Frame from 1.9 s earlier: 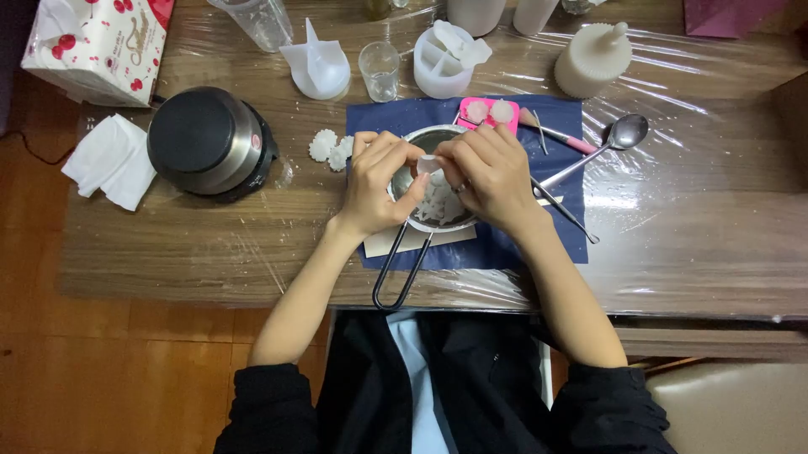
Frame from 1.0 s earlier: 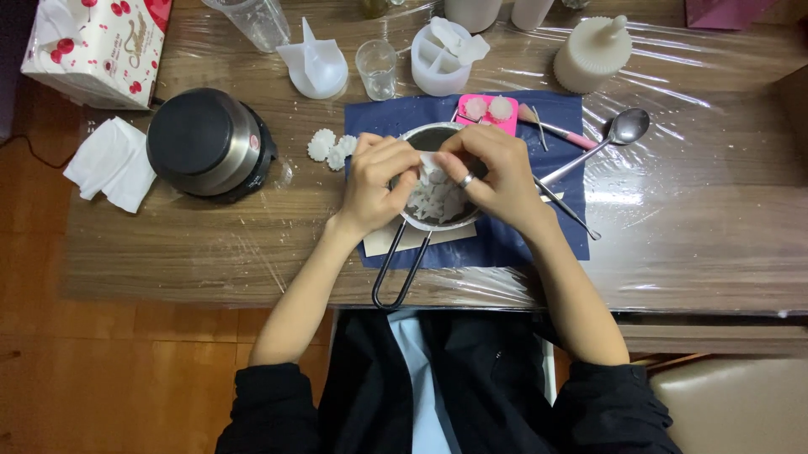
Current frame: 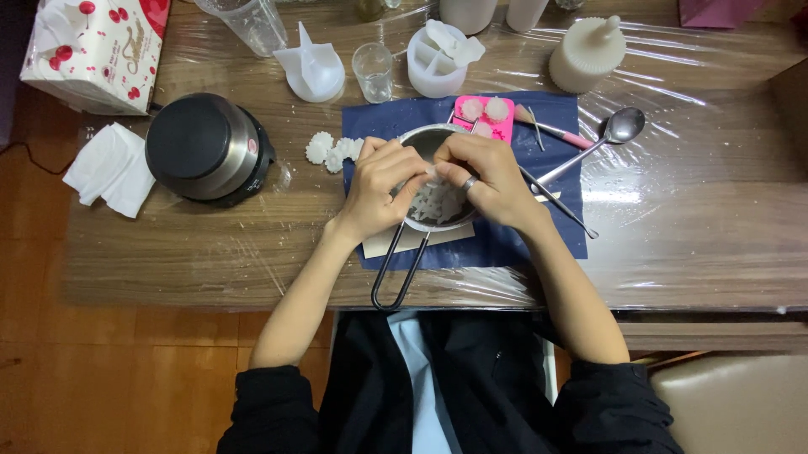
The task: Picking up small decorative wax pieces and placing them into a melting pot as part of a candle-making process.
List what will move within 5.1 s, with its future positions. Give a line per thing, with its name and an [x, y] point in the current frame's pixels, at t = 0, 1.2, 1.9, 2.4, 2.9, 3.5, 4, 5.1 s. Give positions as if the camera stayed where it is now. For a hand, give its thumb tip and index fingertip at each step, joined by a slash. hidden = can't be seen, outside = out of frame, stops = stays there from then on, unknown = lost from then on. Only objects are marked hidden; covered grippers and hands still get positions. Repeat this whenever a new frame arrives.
thin white wax piece: [431, 170] [426, 170] [434, 190] [429, 166] [421, 165] [430, 172] [434, 174] [429, 162]
left hand: [435, 171]/[432, 181] [423, 165]/[424, 185] [435, 189]/[424, 203] [427, 168]/[432, 155] [432, 168]/[423, 162] [432, 172]/[428, 170] [429, 174]/[430, 183] [428, 163]/[424, 159]
right hand: [436, 161]/[442, 177] [447, 162]/[438, 176] [437, 187]/[446, 191] [427, 190]/[443, 185] [431, 169]/[435, 168] [436, 171]/[446, 187] [443, 164]/[457, 196] [434, 164]/[434, 159]

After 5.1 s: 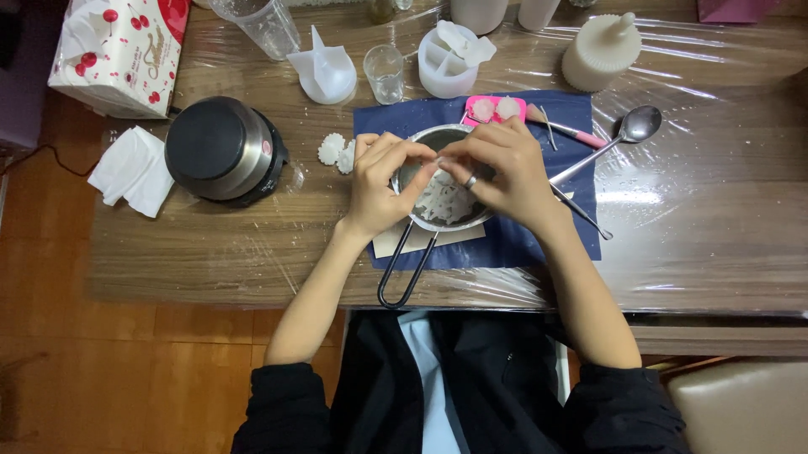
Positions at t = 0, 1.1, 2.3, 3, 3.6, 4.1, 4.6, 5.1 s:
thin white wax piece: [438, 161] [442, 165] [442, 167] [446, 168] [444, 170] [438, 164] [451, 181] [444, 171]
left hand: [437, 163]/[433, 159] [426, 162]/[431, 155] [433, 168]/[436, 159] [437, 172]/[441, 167] [434, 163]/[436, 164] [439, 168]/[436, 162] [448, 177]/[452, 181] [433, 163]/[436, 167]
right hand: [443, 164]/[443, 159] [437, 180]/[457, 168] [436, 173]/[443, 162] [444, 165]/[453, 168] [447, 178]/[473, 178] [443, 161]/[447, 160] [452, 174]/[467, 187] [455, 177]/[466, 170]

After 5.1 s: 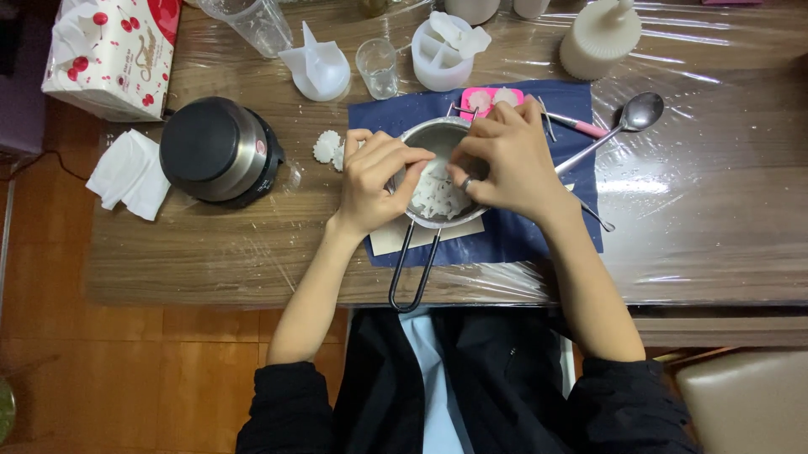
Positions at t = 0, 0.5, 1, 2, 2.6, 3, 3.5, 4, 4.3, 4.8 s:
left hand: [426, 158]/[430, 161] [439, 167]/[442, 152] [453, 188]/[446, 144] [445, 180]/[435, 162] [436, 175]/[433, 177] [433, 173]/[433, 177] [434, 160]/[431, 156] [438, 169]/[431, 170] [441, 173]/[429, 178] [434, 161]/[423, 171]
right hand: [450, 171]/[462, 164] [455, 163]/[460, 157] [450, 163]/[444, 166] [433, 174]/[440, 166] [435, 171]/[449, 174] [450, 165]/[455, 177] [434, 162]/[435, 146] [442, 165]/[440, 160] [444, 167]/[443, 171] [430, 175]/[435, 142]

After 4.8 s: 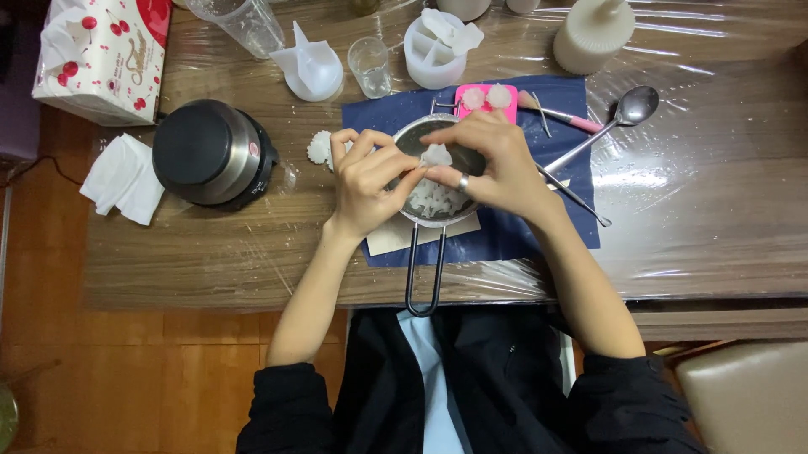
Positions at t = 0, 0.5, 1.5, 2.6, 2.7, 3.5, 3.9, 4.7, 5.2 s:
left hand: [427, 160]/[417, 170] [428, 164]/[421, 173] [438, 170]/[419, 167] [428, 162]/[421, 173] [428, 161]/[422, 173] [430, 167]/[442, 162] [426, 164]/[428, 161] [427, 168]/[427, 180] [409, 164]/[412, 164]
right hand: [424, 175]/[428, 141] [437, 160]/[422, 151] [435, 160]/[424, 151] [432, 166]/[424, 160] [431, 165]/[425, 160] [455, 146]/[439, 164] [428, 160]/[417, 147] [430, 163]/[430, 173] [446, 148]/[439, 150]

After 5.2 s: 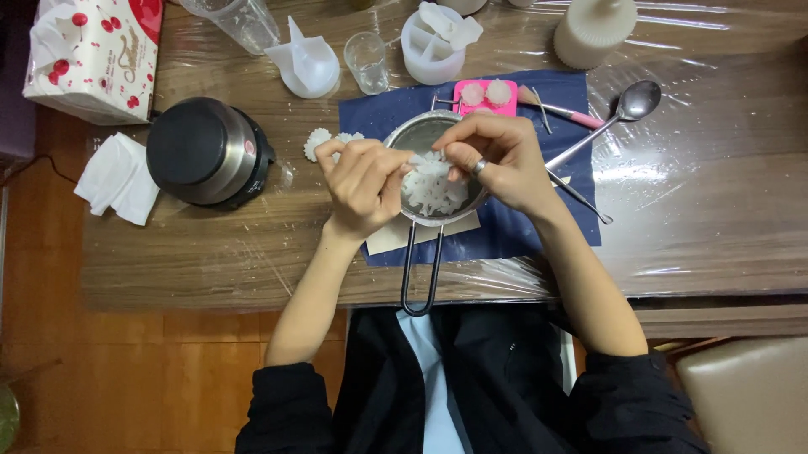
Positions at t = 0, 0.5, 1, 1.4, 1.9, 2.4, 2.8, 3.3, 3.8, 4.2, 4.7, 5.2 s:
thin white wax piece: [427, 163] [425, 146] [424, 156] [428, 161] [425, 166] [441, 153] [437, 159] [435, 155] [440, 157] hidden hidden hidden
left hand: [408, 161]/[411, 161] [418, 155]/[418, 150] [428, 156]/[421, 166] [435, 162]/[420, 176] [423, 159]/[414, 182] [432, 159]/[441, 148] [440, 168]/[430, 172] [424, 155]/[419, 169] [431, 159]/[431, 165] [411, 182]/[420, 185] [438, 206]/[416, 193] [443, 180]/[428, 187]
right hand: [445, 145]/[438, 147] [434, 153]/[435, 133] [426, 167]/[428, 159] [432, 170]/[447, 174] [449, 175]/[452, 187] [442, 156]/[461, 162] [436, 165]/[451, 176] [441, 158]/[449, 163] [463, 178]/[465, 162] [460, 198]/[454, 174] [455, 216]/[448, 172] [469, 195]/[453, 169]

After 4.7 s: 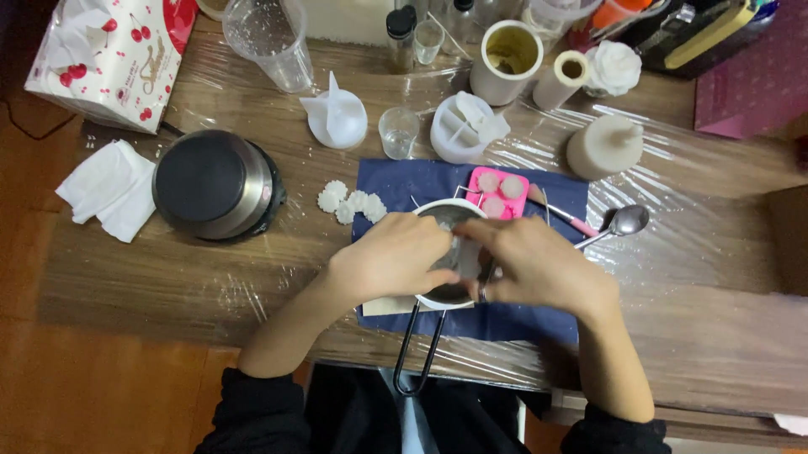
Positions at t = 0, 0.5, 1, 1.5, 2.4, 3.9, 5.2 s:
translucent white wax slab: [467, 257] [462, 244] [453, 231] [469, 220] [491, 209] [476, 227] [482, 230]
left hand: [450, 277]/[430, 258] [459, 252]/[440, 252] [449, 256]/[436, 233] [434, 230]/[448, 228] [492, 212]/[479, 217] [467, 242]/[448, 240] [493, 246]/[463, 231]
right hand: [468, 293]/[466, 247] [477, 266]/[466, 239] [478, 251]/[471, 232] [482, 227]/[486, 226] [501, 216]/[502, 213] [489, 234]/[492, 225] [497, 233]/[495, 238]

